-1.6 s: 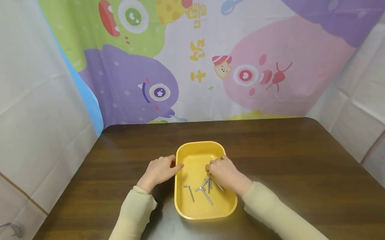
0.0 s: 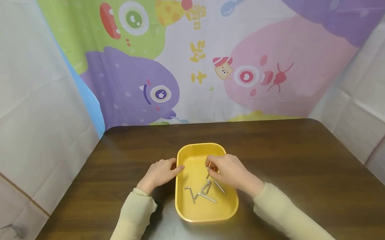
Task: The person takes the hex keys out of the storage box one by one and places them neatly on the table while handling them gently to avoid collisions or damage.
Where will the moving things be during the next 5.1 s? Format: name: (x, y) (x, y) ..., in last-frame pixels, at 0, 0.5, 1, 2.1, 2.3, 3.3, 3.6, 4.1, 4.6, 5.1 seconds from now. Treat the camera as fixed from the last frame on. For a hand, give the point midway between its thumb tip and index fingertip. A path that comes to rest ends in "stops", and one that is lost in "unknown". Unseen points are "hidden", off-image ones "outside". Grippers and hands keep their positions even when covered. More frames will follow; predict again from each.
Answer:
small silver hex key: (209, 171) (214, 161) (224, 155) (240, 159) (240, 161) (238, 166) (238, 167) (238, 168) hidden hidden
left hand: (179, 166) (179, 157) (180, 158) (179, 163) stops
right hand: (207, 166) (209, 159) (221, 152) (233, 154) (234, 156) (233, 161) (234, 161) (233, 161) (229, 157) (224, 152)

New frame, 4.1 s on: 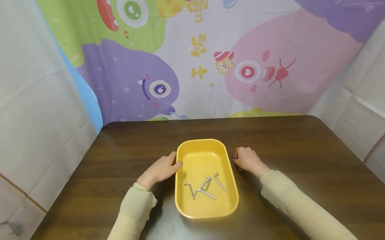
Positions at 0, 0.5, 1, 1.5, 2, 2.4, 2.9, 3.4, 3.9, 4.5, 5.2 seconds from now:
thick silver hex key: (219, 181) (219, 181) (219, 181) (219, 181) hidden hidden hidden hidden hidden hidden (208, 174)
right hand: (233, 157) (229, 153) (223, 148) (211, 160) (208, 170) (211, 171) (211, 173) (211, 172) stops

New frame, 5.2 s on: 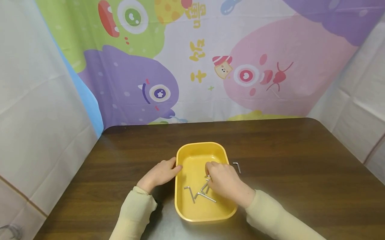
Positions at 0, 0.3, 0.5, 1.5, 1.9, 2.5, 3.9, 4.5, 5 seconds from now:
thick silver hex key: (208, 177) (209, 174) (209, 173) (217, 159) (222, 156) (237, 152) (245, 163) (247, 165) (247, 166)
right hand: (209, 173) (210, 171) (209, 169) (216, 158) (220, 155) (232, 149) (239, 156) (241, 159) (241, 160)

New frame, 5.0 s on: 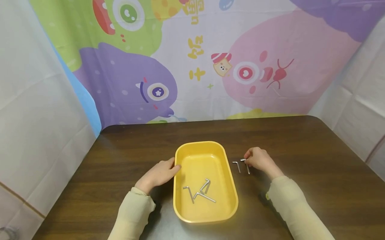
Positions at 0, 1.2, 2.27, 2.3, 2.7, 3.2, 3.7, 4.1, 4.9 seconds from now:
right hand: (241, 159) (240, 154) (221, 154) (220, 155) (209, 167) (201, 183) (202, 190) (202, 191) (205, 190)

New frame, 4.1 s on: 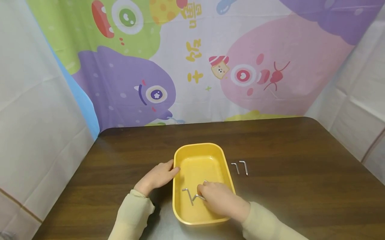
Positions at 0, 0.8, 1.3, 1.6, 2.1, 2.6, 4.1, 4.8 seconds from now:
long silver hex key: (202, 197) (202, 200) (200, 197) (201, 188) (209, 173) (219, 157) (251, 158) (252, 163)
right hand: (201, 193) (204, 192) (204, 192) (203, 185) (212, 172) (219, 160) (248, 155) (250, 163)

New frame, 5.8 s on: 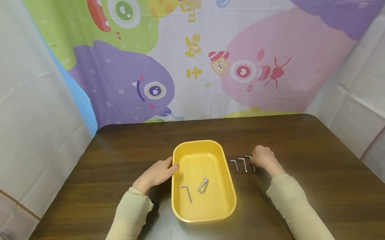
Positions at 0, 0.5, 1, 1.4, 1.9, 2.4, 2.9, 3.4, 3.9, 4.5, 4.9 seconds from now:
short silver hex key: (201, 185) (201, 185) (201, 185) (201, 185) (201, 185) (198, 188) (199, 188) (201, 189) (202, 190) (218, 163) (231, 157)
right hand: (249, 160) (243, 151) (231, 151) (209, 166) (201, 181) (197, 184) (200, 189) (200, 190) (203, 183) (215, 161) (227, 153)

